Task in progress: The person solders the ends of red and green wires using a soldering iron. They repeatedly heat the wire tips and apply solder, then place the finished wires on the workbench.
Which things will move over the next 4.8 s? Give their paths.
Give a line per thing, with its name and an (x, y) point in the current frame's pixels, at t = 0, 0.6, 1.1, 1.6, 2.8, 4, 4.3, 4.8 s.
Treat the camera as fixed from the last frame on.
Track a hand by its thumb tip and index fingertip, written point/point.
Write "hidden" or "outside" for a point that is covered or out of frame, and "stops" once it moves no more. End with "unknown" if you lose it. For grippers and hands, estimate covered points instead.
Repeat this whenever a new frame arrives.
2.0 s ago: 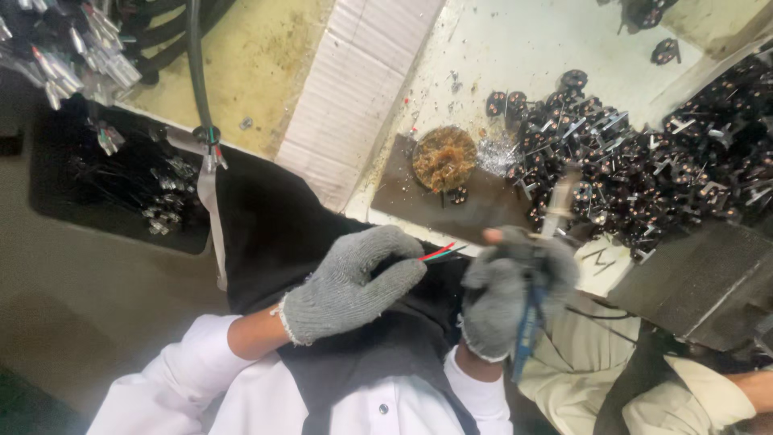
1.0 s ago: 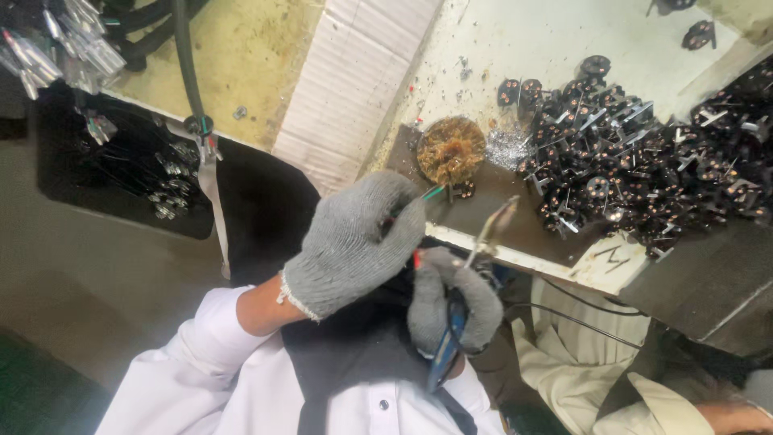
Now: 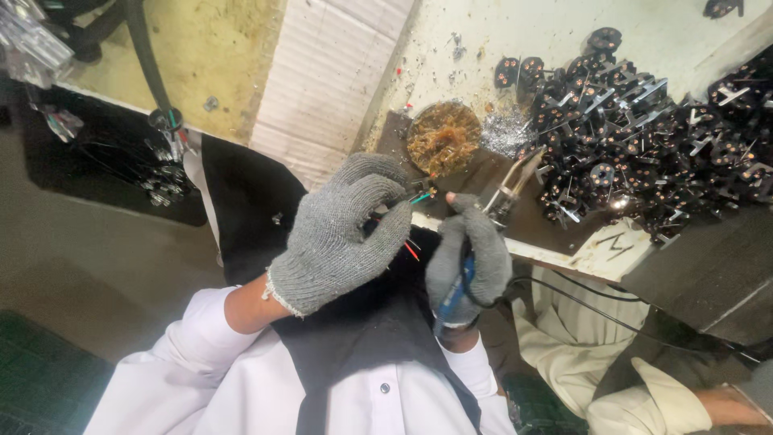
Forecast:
blue-handled soldering iron: (477, 242) (461, 236) (494, 273) (471, 277) (467, 276) stops
black cable with red and green wires: (411, 202) (393, 182) (406, 203) stops
small round black connector: (423, 195) (418, 201) (411, 193) stops
left hand: (405, 210)/(399, 196) (387, 189)/(379, 178) (402, 214)/(390, 200) (402, 213)/(393, 201) (404, 216)/(391, 210) stops
right hand: (450, 219)/(458, 208) (422, 212)/(435, 195) (490, 268)/(495, 245) (458, 258)/(457, 241) (449, 276)/(453, 250) (449, 265)/(456, 242) (447, 258)/(455, 234) (453, 248)/(453, 241)

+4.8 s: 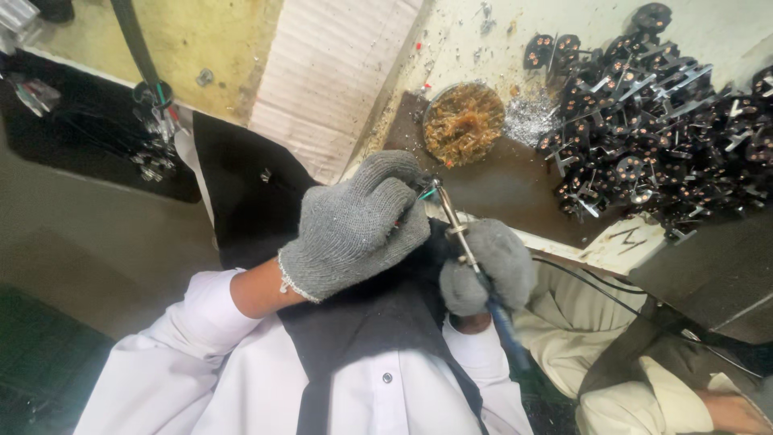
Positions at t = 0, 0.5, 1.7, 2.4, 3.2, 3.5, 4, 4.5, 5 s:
blue-handled soldering iron: (478, 273) (547, 248) (587, 192) (609, 323) (512, 244) (553, 243) (475, 221) (482, 231) (515, 270)
black cable with red and green wires: (424, 196) (428, 196) (429, 193) (426, 194) (439, 233) (434, 214) (424, 199) stops
small round black connector: (429, 184) (429, 185) (433, 183) (428, 183) (447, 213) (434, 192) (435, 210) (430, 189) (430, 190)
left hand: (422, 210)/(407, 200) (425, 200)/(409, 200) (423, 200)/(412, 193) (418, 201)/(407, 195) (429, 262)/(428, 246) (422, 238)/(414, 225) (419, 211)/(411, 198) (423, 217)/(404, 204) (422, 214)/(406, 204)
right hand: (467, 242)/(467, 234) (552, 258)/(552, 230) (554, 166)/(573, 163) (572, 267)/(580, 268) (442, 251)/(491, 242) (498, 211)/(544, 216) (464, 208)/(452, 192) (443, 198)/(448, 197) (505, 247)/(505, 225)

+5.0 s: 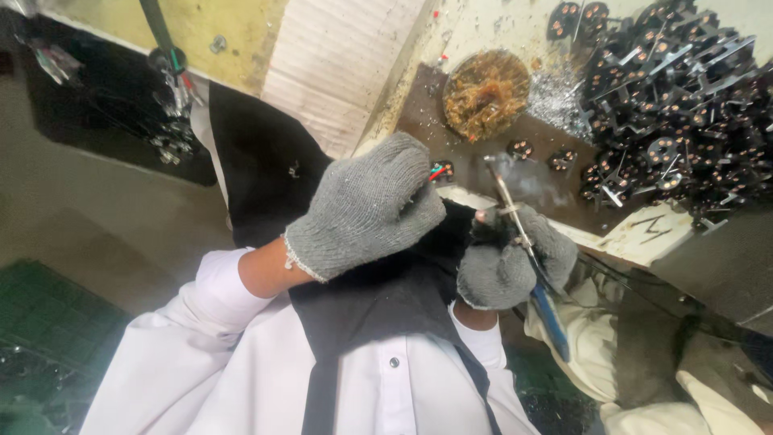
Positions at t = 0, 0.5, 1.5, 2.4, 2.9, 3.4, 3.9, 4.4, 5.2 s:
blue-handled soldering iron: (529, 254) (488, 263) (483, 262) (498, 256) (507, 254) (510, 249) (595, 209) (568, 240) (525, 198)
black cable with red and green wires: (434, 175) (439, 175) (441, 172) (446, 172) (445, 166) (449, 170) (447, 168) (418, 158) (429, 152)
small round black connector: (443, 169) (445, 169) (447, 167) (449, 166) (450, 166) (451, 166) (452, 165) (426, 156) (439, 152)
left hand: (434, 194)/(418, 183) (444, 200)/(430, 179) (450, 193)/(428, 180) (452, 201)/(435, 181) (453, 193)/(436, 177) (452, 198)/(437, 175) (447, 188)/(434, 172) (418, 173)/(397, 170) (428, 163)/(412, 156)
right hand: (519, 230)/(520, 208) (464, 224)/(466, 220) (464, 240)/(476, 225) (483, 237)/(496, 217) (486, 231)/(492, 212) (482, 228)/(485, 215) (577, 180)/(570, 153) (554, 204)/(572, 183) (497, 172)/(510, 169)

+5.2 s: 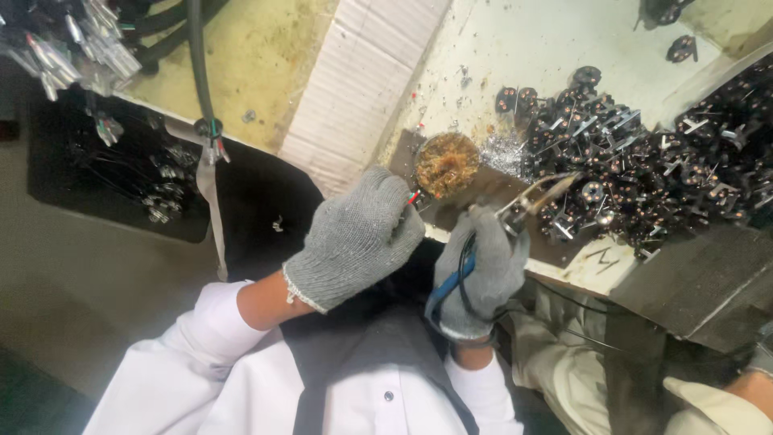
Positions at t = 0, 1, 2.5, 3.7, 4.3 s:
blue-handled soldering iron: (493, 236) (466, 215) (515, 245) (500, 265) (507, 259)
left hand: (411, 209)/(398, 203) outside unknown
right hand: (468, 216)/(478, 212) (442, 203)/(456, 193) (490, 230)/(511, 214) (446, 259)/(457, 246) (453, 250)/(481, 237)

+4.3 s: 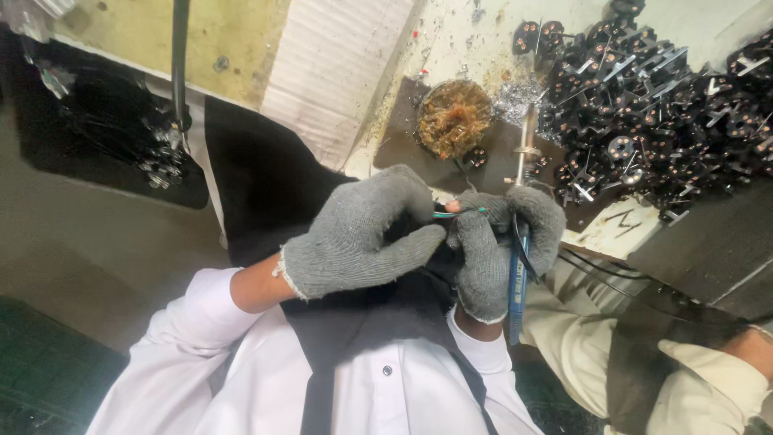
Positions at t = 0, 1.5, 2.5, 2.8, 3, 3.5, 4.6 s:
blue-handled soldering iron: (522, 224) (509, 233) (491, 261) (459, 269) (484, 269) (488, 253) (487, 258)
black cable with red and green wires: (444, 214) (419, 179) stops
small round black connector: (476, 157) (419, 170) stops
left hand: (440, 237)/(426, 213) (416, 191)/(403, 175) (418, 199)/(404, 183) (418, 197)/(403, 186) (420, 191)/(405, 184) (420, 187)/(408, 181) (421, 196)/(406, 187)
right hand: (463, 214)/(495, 200) (474, 213)/(504, 196) (467, 243)/(475, 230) (474, 235)/(470, 228) (475, 226)/(472, 222) (472, 250)/(473, 221) (471, 243)/(480, 223)

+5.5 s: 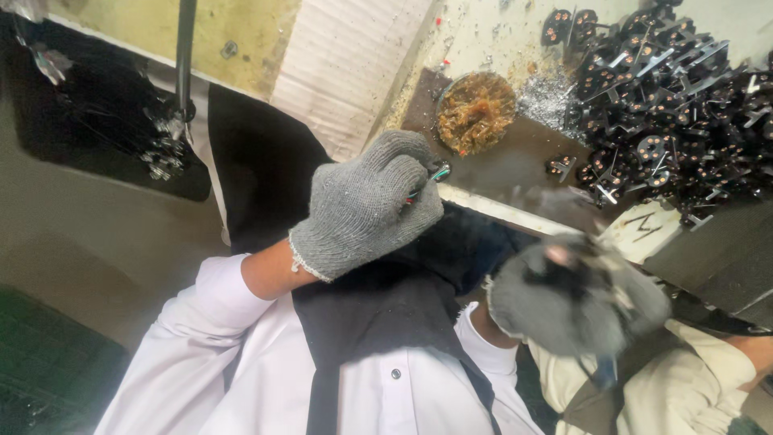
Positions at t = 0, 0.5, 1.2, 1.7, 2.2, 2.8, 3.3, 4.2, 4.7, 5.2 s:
blue-handled soldering iron: (598, 296) (567, 251) (562, 233) (588, 262) (558, 239) (521, 233) (535, 218) (472, 215) (489, 216) (486, 215)
black cable with red and green wires: (436, 176) (438, 175) (436, 180) (437, 181) (445, 209) (456, 236) (441, 163) (444, 169) stops
small round black connector: (441, 168) (441, 167) (440, 171) (442, 172) (447, 183) hidden hidden (448, 183) (443, 171) (446, 169)
left hand: (432, 187)/(417, 184) (433, 187)/(419, 183) (432, 181)/(420, 179) (443, 186)/(432, 172) (435, 228)/(429, 211) (441, 250)/(441, 233) (440, 184)/(425, 179) (437, 185)/(438, 175) (435, 197)/(422, 181) (444, 193)/(426, 180)
right hand: (578, 263)/(585, 234) (547, 233)/(511, 233) (506, 216)/(514, 198) (500, 222)/(527, 213) (487, 224)/(523, 219) (454, 230)/(480, 216) (481, 180)/(494, 188) (452, 197)/(459, 185) (445, 190)/(452, 186) (434, 195)/(453, 185)

